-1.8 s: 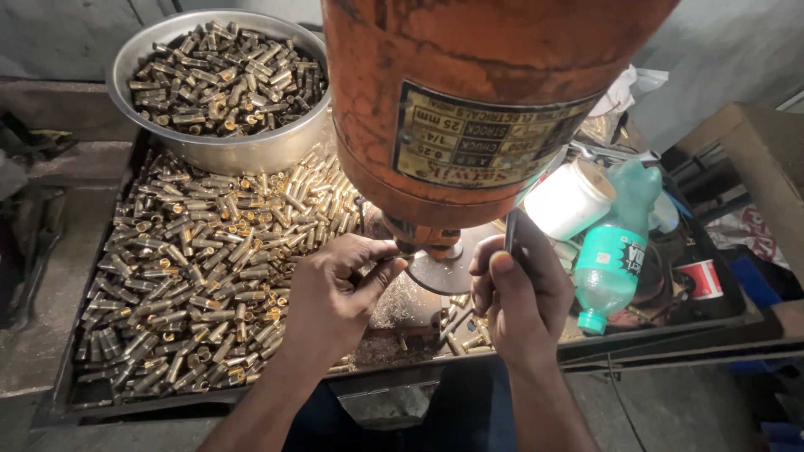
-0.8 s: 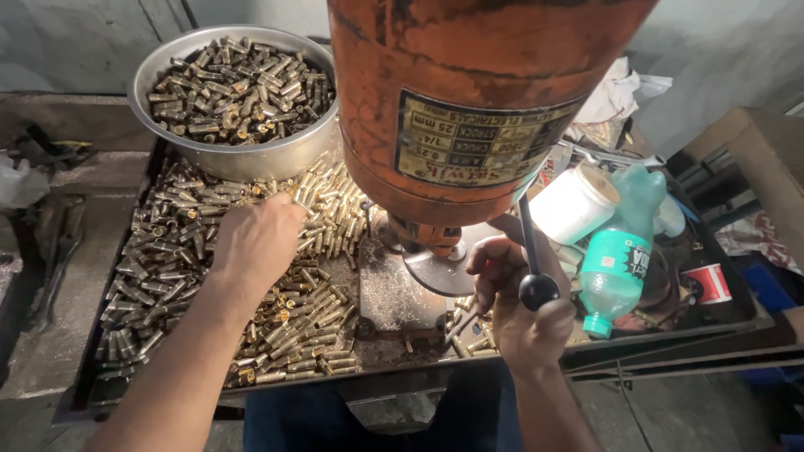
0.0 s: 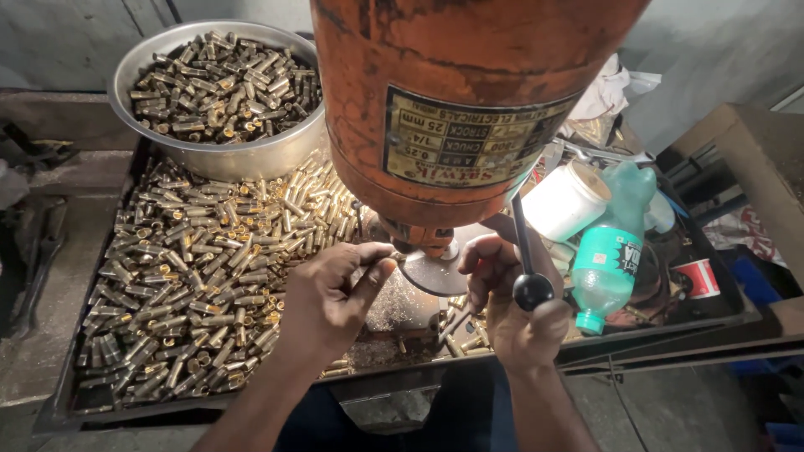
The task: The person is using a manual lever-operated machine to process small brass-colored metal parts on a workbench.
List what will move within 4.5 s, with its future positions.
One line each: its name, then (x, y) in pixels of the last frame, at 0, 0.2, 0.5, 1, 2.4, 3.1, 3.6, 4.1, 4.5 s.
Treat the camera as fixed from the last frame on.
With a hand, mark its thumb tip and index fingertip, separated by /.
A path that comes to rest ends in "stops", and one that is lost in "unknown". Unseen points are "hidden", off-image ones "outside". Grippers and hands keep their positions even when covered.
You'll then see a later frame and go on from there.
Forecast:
machine lever with black ball knob: (528, 269) (524, 266) (509, 256) (502, 250) (528, 268) (515, 263) (501, 252) (529, 271) (528, 269)
small brass tube part: hidden hidden hidden hidden (331, 240) (399, 257) (400, 259) (397, 258) hidden
left hand: (391, 266)/(388, 251) (394, 267)/(389, 250) (396, 267)/(390, 251) (394, 266)/(389, 253) (333, 247)/(337, 242) (398, 264)/(391, 251) (397, 264)/(391, 253) (395, 270)/(394, 253) (281, 214)/(284, 216)
right hand: (572, 311)/(489, 229) (548, 294)/(496, 217) (510, 273)/(501, 214) (500, 268)/(509, 210) (570, 306)/(493, 225) (530, 284)/(502, 211) (505, 268)/(505, 214) (576, 306)/(497, 219) (574, 309)/(496, 216)

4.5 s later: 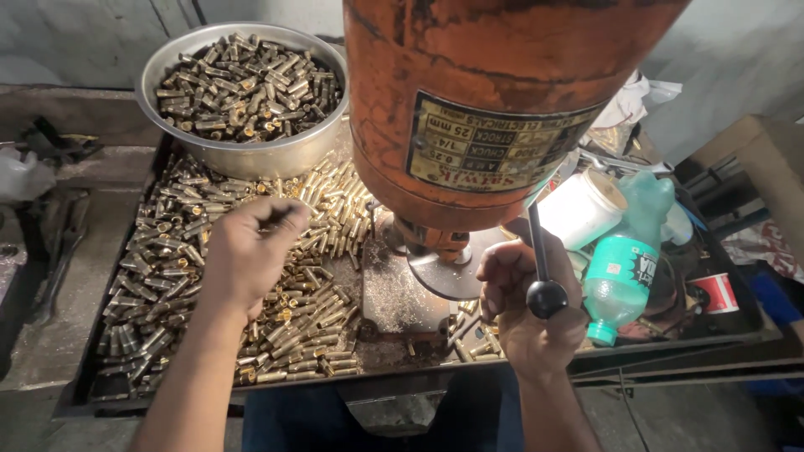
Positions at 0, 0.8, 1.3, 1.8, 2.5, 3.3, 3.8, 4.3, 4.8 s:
machine lever with black ball knob: (543, 275) (538, 276) (543, 275) (533, 271) (512, 257) (538, 273) stops
small brass tube part: hidden hidden (385, 252) (411, 258) (411, 259) hidden hidden hidden hidden
small brass tube part: hidden hidden hidden hidden hidden hidden hidden (339, 203) (405, 254)
left hand: (296, 212)/(298, 213) (314, 221)/(315, 224) (378, 265)/(385, 241) (408, 267)/(401, 252) (410, 268)/(406, 253) (313, 211)/(310, 204) (313, 205)/(304, 207) (329, 212)/(334, 211) (398, 265)/(399, 250)
right hand: (590, 317)/(511, 221) (588, 322)/(511, 225) (590, 319)/(514, 221) (558, 297)/(521, 215) (514, 276)/(515, 217) (584, 319)/(511, 220) (582, 308)/(513, 218) stops

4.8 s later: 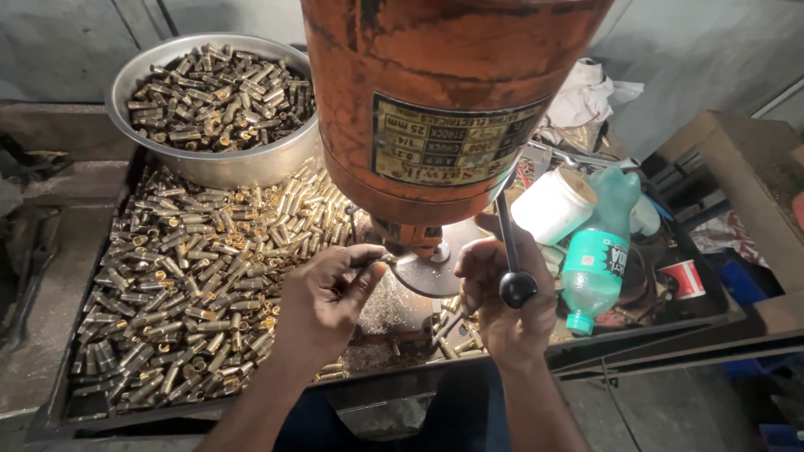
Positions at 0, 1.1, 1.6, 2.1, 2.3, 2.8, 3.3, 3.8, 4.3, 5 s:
machine lever with black ball knob: (514, 266) (493, 257) (511, 265) (513, 267) (513, 266) (513, 266) (493, 255) (491, 254) (506, 265) (513, 264)
small brass tube part: hidden hidden hidden hidden (312, 231) (392, 260) (391, 260) (391, 261) (392, 261) hidden
left hand: (379, 270)/(380, 255) (387, 271)/(382, 255) (281, 211)/(285, 216) (280, 228)/(276, 231) (305, 236)/(294, 234) (386, 268)/(383, 255) (388, 269)/(383, 254) (388, 271)/(384, 254) (388, 270)/(381, 256) (310, 208)/(307, 197)
right hand: (555, 299)/(487, 219) (499, 272)/(489, 221) (555, 300)/(485, 219) (560, 302)/(486, 222) (558, 302)/(485, 220) (558, 301)/(486, 220) (504, 275)/(489, 221) (500, 276)/(490, 222) (528, 284)/(487, 223) (557, 299)/(483, 221)

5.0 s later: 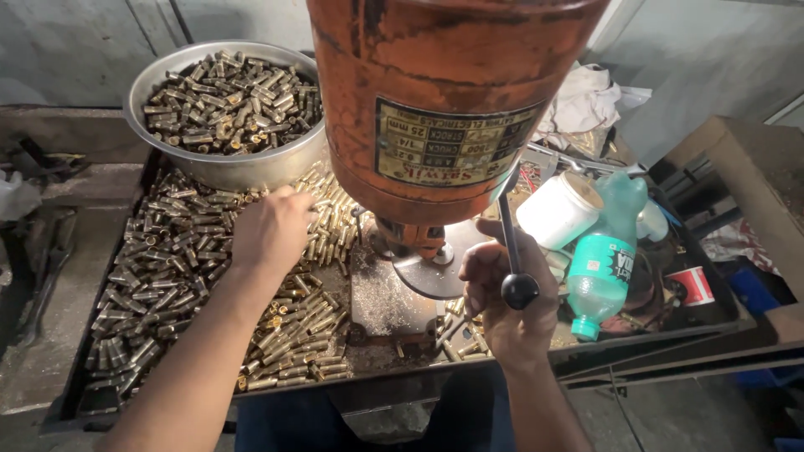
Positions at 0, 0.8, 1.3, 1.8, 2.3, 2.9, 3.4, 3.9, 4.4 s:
machine lever with black ball knob: (515, 267) (517, 267) (503, 263) (494, 255) (510, 265) (515, 266) stops
small brass tube part: hidden hidden hidden hidden hidden hidden hidden (350, 251) (397, 258)
left hand: (318, 210)/(315, 199) (381, 265)/(380, 254) (394, 270)/(390, 255) (394, 269)/(390, 254) (393, 269)/(389, 255) (289, 212)/(282, 204) (266, 219)/(266, 222) (337, 258)/(342, 260) (392, 266)/(389, 253)
right hand: (557, 301)/(487, 224) (558, 306)/(490, 224) (519, 283)/(488, 226) (500, 275)/(491, 228) (523, 283)/(487, 227) (559, 297)/(486, 227) (561, 305)/(488, 228) stops

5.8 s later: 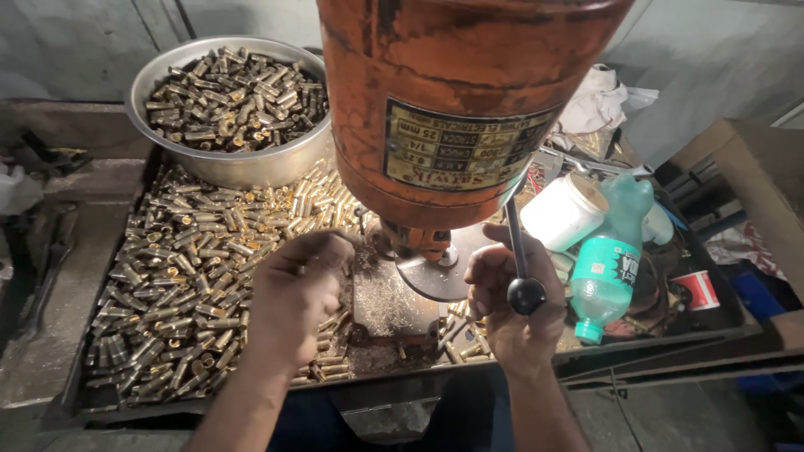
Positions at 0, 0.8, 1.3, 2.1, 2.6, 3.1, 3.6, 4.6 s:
machine lever with black ball knob: (521, 271) (520, 273) (524, 272) (502, 262) (500, 261) (520, 271) stops
left hand: (339, 251)/(345, 245) (279, 260)/(273, 256) (386, 270)/(384, 250) (398, 275)/(391, 257) (398, 276)/(391, 258) (299, 235)/(308, 236) (312, 274)/(313, 265) (324, 255)/(321, 247)
right hand: (566, 309)/(493, 230) (565, 308)/(493, 232) (567, 308)/(493, 229) (511, 286)/(492, 234) (503, 279)/(494, 235) (567, 302)/(493, 230) (567, 301)/(495, 231) (565, 312)/(491, 233)

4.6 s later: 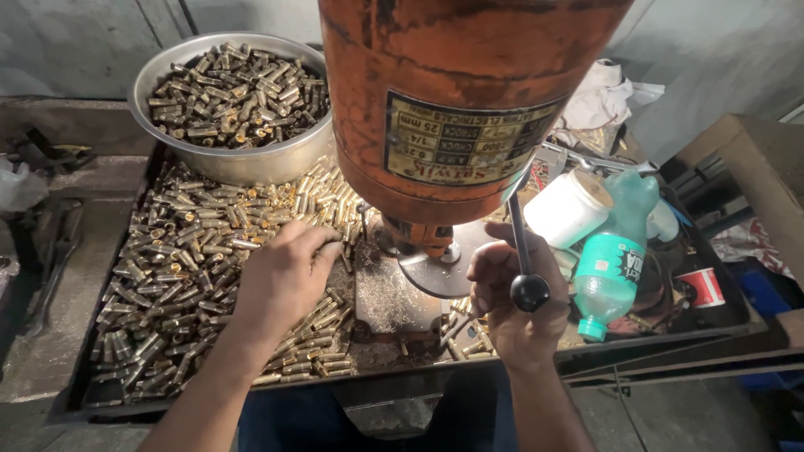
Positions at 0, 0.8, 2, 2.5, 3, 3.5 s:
left hand: (327, 249)/(324, 242) (399, 265)/(394, 248) (390, 264)/(393, 249) (255, 57)/(250, 54) (279, 115)/(255, 79) (286, 75)/(267, 52)
right hand: (570, 309)/(495, 228) (564, 299)/(499, 226) (568, 309)/(497, 225) (568, 298)/(497, 225) (575, 290)/(501, 225) (581, 298)/(513, 224)

